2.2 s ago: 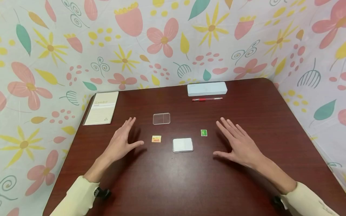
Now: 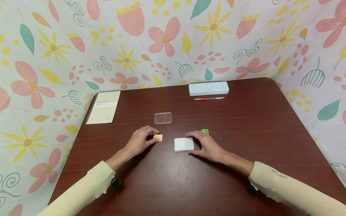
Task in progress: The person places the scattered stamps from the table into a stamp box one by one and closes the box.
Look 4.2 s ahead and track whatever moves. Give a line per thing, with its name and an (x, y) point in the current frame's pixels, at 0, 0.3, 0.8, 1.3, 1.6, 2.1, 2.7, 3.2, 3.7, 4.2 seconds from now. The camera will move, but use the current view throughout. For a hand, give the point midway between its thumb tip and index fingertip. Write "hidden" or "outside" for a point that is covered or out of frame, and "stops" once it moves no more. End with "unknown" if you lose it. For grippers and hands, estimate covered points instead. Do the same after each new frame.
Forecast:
yellow-orange stamp: (158, 138) (158, 138) (158, 138) (157, 137) (156, 137) (155, 138) (158, 133) (168, 136) (178, 142) (181, 145)
left hand: (164, 137) (164, 138) (164, 139) (164, 138) (164, 137) (161, 136) (163, 133) (173, 135) (182, 141) (185, 143)

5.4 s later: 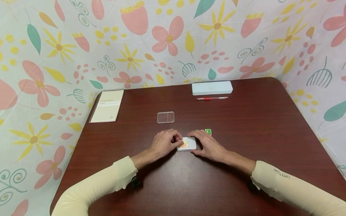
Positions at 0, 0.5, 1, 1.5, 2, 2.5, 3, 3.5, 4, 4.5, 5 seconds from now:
right hand: (195, 144) (195, 143) (195, 144) (195, 144) (195, 144) (195, 144) (195, 143) (195, 141) (200, 133) (207, 129) (212, 131)

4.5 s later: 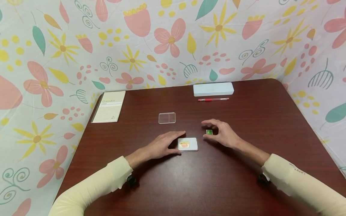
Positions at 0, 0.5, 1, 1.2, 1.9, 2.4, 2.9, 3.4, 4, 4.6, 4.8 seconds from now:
green stamp: (209, 132) (209, 132) (210, 132) (209, 132) (210, 133) (210, 132) (210, 133) (209, 131) (207, 129) (199, 135) (197, 139)
right hand: (208, 130) (213, 132) (215, 133) (215, 133) (215, 134) (216, 134) (216, 133) (215, 132) (213, 130) (205, 135) (203, 138)

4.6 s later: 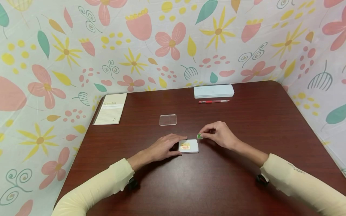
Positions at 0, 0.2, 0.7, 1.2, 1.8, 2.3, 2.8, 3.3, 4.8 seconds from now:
green stamp: (200, 136) (197, 140) (195, 144) (195, 144) (194, 144) (194, 145) (194, 145) hidden (194, 145)
right hand: (206, 136) (204, 140) (201, 143) stops

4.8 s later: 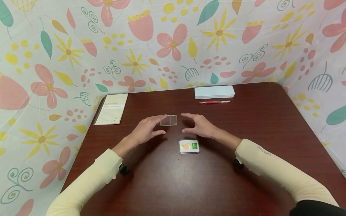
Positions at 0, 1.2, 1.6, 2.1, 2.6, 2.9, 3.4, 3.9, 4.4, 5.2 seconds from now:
clear plastic box lid: (169, 120) (169, 120) (169, 120) (169, 120) (173, 122) (178, 125) (184, 133) (188, 141) (190, 145) (190, 146)
left hand: (172, 125) (168, 120) (168, 120) (169, 121) (172, 122) (177, 125) (184, 133) (187, 141) (189, 145) (189, 147)
right hand: (188, 123) (181, 119) (180, 120) (181, 119) (185, 121) (190, 124) (197, 133) (200, 140) (201, 144) (201, 146)

